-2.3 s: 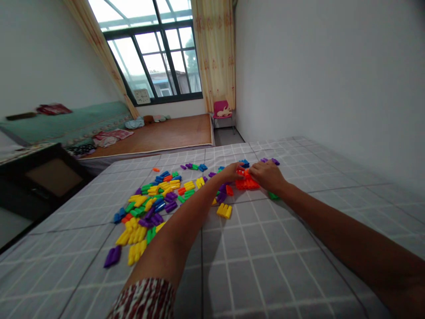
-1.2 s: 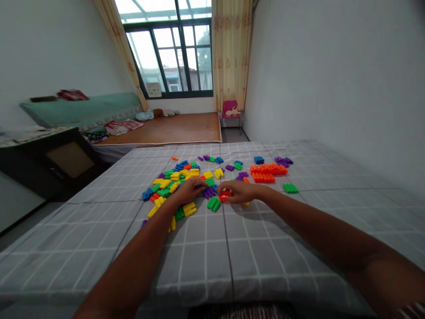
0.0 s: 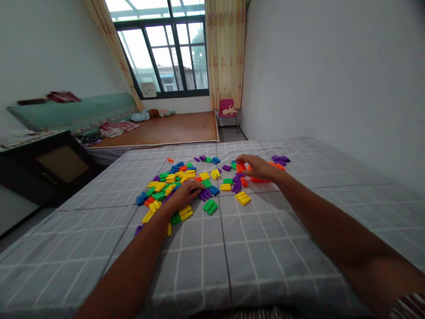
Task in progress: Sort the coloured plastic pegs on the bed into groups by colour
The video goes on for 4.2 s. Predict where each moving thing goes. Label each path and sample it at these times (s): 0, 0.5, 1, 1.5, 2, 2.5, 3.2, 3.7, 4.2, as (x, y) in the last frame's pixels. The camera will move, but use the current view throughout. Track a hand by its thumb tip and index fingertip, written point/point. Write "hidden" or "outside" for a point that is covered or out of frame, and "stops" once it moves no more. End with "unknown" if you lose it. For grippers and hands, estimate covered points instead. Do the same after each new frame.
orange peg block: (241, 167) (258, 171) hidden hidden hidden hidden hidden hidden hidden
orange peg block: (183, 168) (183, 168) (183, 168) (187, 169) (195, 166) (262, 167) (263, 167) hidden hidden
orange peg block: (149, 201) (149, 201) (149, 201) (149, 201) (149, 201) (149, 195) (174, 176) (243, 170) (277, 178)
left hand: (201, 191)/(206, 191) (201, 192)/(206, 191) (168, 175)/(174, 172) (147, 186)/(153, 182) (148, 196)/(154, 194) (154, 202)/(157, 199) (178, 180)/(176, 176) (233, 179)/(230, 177) (198, 165)/(196, 165)
right hand: (245, 174)/(236, 165) (260, 176)/(251, 168) (231, 180)/(225, 178) (186, 172)/(184, 170) (188, 170)/(189, 168) (263, 168)/(263, 166) (260, 162)/(262, 166) (246, 176)/(240, 165) (281, 182)/(279, 178)

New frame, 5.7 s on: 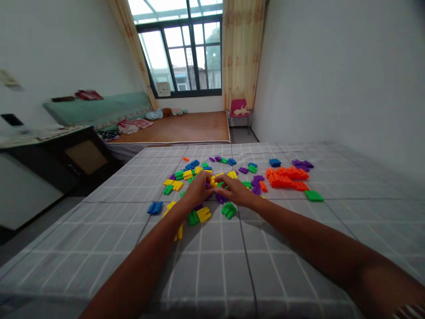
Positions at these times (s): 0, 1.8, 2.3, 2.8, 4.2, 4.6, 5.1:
small yellow peg block: (213, 181) (271, 150) (268, 153) stops
green peg block: (313, 196) (313, 196) (313, 196) (313, 196) (314, 196) (299, 200) (290, 201)
left hand: (214, 188)/(211, 183) (218, 194)/(223, 195) (222, 197)/(227, 194) (178, 167)/(181, 166) (228, 200)/(232, 198) (241, 203)/(245, 203) (232, 196)/(234, 198)
right hand: (217, 190)/(215, 182) (268, 152)/(271, 153) (272, 145)/(271, 146) (257, 197)/(253, 196) (302, 189)/(307, 186) (294, 202)/(297, 197) (282, 167)/(285, 168)

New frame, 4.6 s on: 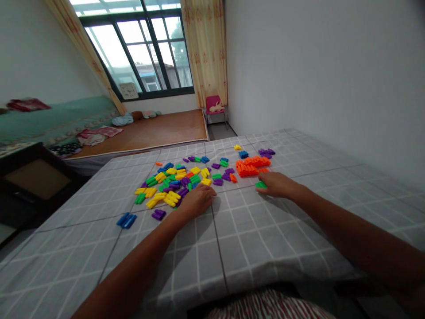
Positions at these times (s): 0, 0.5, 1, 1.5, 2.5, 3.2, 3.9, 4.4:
small yellow peg block: (237, 147) (237, 147) (235, 147) (277, 153) (284, 172) stops
yellow peg block: hidden hidden hidden hidden hidden (222, 192) (237, 177) (282, 170)
left hand: (212, 199)/(216, 198) (204, 194)/(207, 195) (203, 196)/(206, 197) (203, 194)/(206, 195) (188, 188)/(191, 186) stops
right hand: (258, 188)/(261, 183) (245, 159)/(249, 160) (236, 149)/(233, 147) (279, 155)/(274, 151) (228, 173)/(224, 172) (217, 189)/(223, 187) (236, 183)/(236, 176) (293, 174)/(286, 162)

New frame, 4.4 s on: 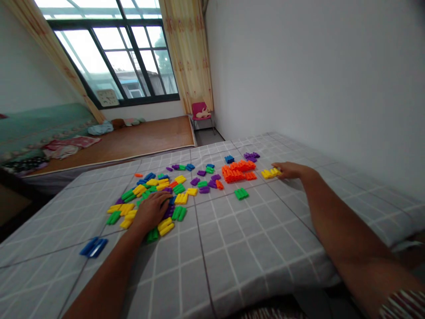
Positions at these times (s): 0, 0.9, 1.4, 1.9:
yellow peg block: (268, 174) (268, 172) (265, 175) (261, 179)
left hand: (170, 201)/(173, 197) (171, 202)/(174, 197) (126, 198)/(131, 193) (142, 204)/(148, 200)
right hand: (278, 177)/(271, 166) (272, 178)/(263, 170) (230, 176)/(224, 174) (162, 192)/(160, 189)

